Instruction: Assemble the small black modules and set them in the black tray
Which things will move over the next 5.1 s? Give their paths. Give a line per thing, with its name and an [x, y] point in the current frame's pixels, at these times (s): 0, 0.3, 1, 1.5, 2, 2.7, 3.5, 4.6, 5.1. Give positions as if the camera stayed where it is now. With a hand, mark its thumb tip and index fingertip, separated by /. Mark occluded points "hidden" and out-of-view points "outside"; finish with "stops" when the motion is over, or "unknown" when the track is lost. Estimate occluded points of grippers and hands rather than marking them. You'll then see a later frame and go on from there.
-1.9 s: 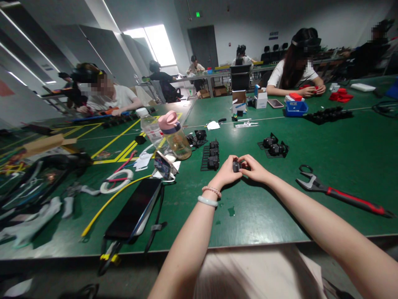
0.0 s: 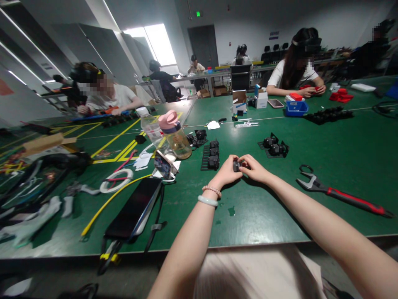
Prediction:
adjustable wrench with red and black handle: [336, 194] [336, 194] [336, 194] [336, 194] [336, 194] [336, 194] [340, 193] [259, 166] [261, 168]
left hand: [242, 174]/[241, 160] [242, 173]/[241, 160] [242, 174]/[241, 160] [241, 173]/[241, 160] [240, 174]/[240, 160] [240, 175]/[239, 161] [239, 174]/[240, 160] [227, 156]/[235, 157] [228, 155]/[235, 160]
right hand: [241, 169]/[238, 163] [241, 168]/[238, 163] [241, 167]/[238, 164] [241, 166]/[238, 164] [244, 162]/[240, 162] [280, 184]/[278, 172] [336, 197]/[328, 193] [256, 167]/[258, 166] [257, 168]/[259, 167]

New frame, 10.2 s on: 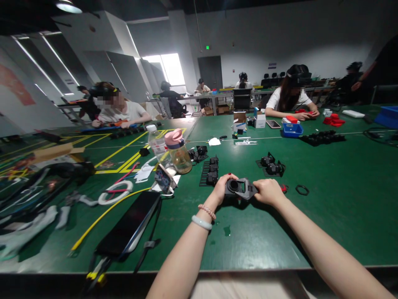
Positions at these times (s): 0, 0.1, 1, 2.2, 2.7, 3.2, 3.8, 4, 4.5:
adjustable wrench with red and black handle: [259, 190] [259, 191] [259, 190] [260, 188] [259, 190] [260, 188] [271, 198] [291, 211] [369, 224]
left hand: [231, 175]/[238, 182] [230, 175]/[238, 182] [227, 174]/[236, 181] [230, 175]/[239, 181] [228, 174]/[238, 180] [227, 174]/[238, 178] [236, 182]/[239, 177] [238, 183]/[238, 179] [240, 184]/[240, 181]
right hand: [256, 191]/[257, 191] [256, 192]/[257, 192] [256, 193]/[256, 192] [257, 190]/[259, 190] [257, 192]/[257, 192] [258, 191]/[257, 190] [267, 198]/[269, 198] [287, 209]/[289, 210] [352, 215]/[362, 217]

